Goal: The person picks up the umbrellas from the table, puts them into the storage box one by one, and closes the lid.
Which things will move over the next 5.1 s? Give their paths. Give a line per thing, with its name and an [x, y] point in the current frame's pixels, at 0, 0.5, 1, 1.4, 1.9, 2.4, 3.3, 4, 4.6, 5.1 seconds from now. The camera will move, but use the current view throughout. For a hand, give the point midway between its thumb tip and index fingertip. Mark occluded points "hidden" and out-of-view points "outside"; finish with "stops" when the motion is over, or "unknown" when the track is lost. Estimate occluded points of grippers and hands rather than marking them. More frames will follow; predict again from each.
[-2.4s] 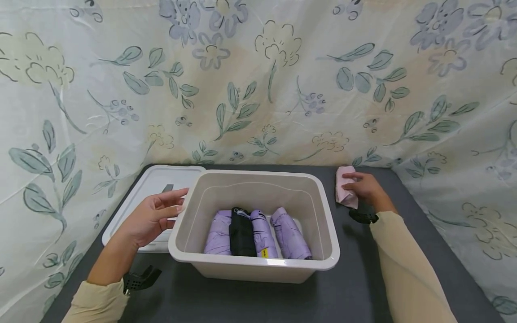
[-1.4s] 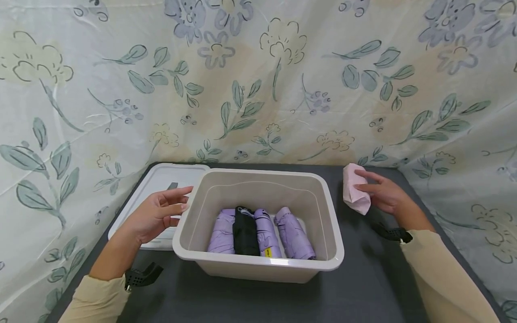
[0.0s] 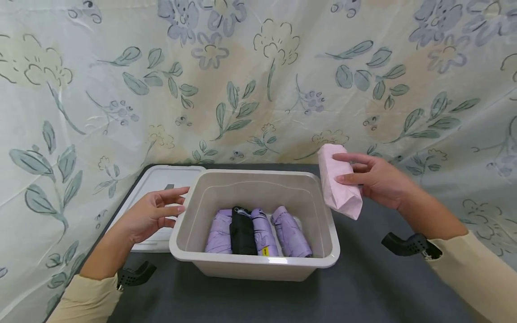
pink folded umbrella: [339, 181] [322, 182] [300, 192] [285, 204] [277, 212] [275, 219] [283, 231] stops
left hand: [190, 200] [190, 199] [191, 200] [191, 201] [191, 201] [191, 200] [191, 200] [188, 197] [185, 195] [171, 199]
right hand: [339, 167] [320, 167] [297, 177] [279, 191] [270, 200] [270, 210] [280, 212] [291, 197] [306, 190] [323, 206]

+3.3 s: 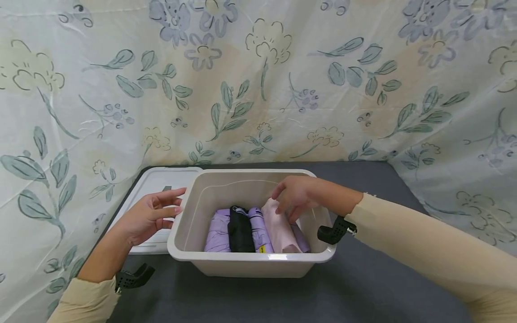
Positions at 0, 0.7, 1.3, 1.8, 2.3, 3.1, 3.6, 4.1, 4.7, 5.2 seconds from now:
white box lid with gray handle: [159, 205] [159, 205] [159, 205] [159, 205] [159, 205] [159, 205] [156, 202] [153, 199] [148, 192] [148, 190]
left hand: [187, 200] [184, 197] [182, 196] [168, 200] [164, 198] [163, 199] [164, 198] [161, 199] [153, 193] [152, 191]
right hand: [276, 209] [286, 194] [301, 186] [318, 201] [319, 240] [315, 261] [318, 262] [320, 261] stops

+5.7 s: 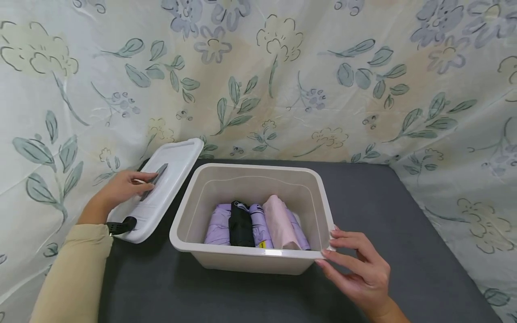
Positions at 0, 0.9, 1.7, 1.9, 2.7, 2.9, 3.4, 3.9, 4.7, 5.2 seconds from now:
white box lid with gray handle: [154, 183] [152, 182] [160, 171] [164, 170] [193, 165] [202, 165] [229, 173] [245, 182] [253, 195] [256, 201]
left hand: [157, 182] [154, 180] [160, 169] [164, 168] [194, 163] [204, 163] [231, 173] [247, 181] [258, 195] [261, 199]

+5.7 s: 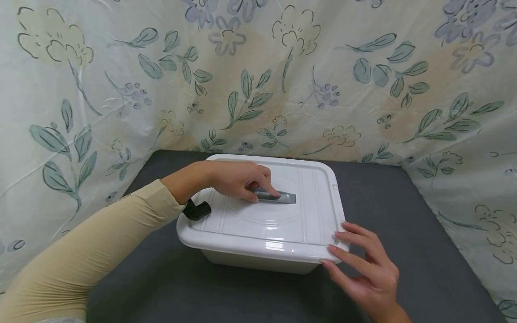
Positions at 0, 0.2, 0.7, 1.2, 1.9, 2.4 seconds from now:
left hand: [271, 200] [270, 200] [260, 189] [225, 175] [220, 180] unknown

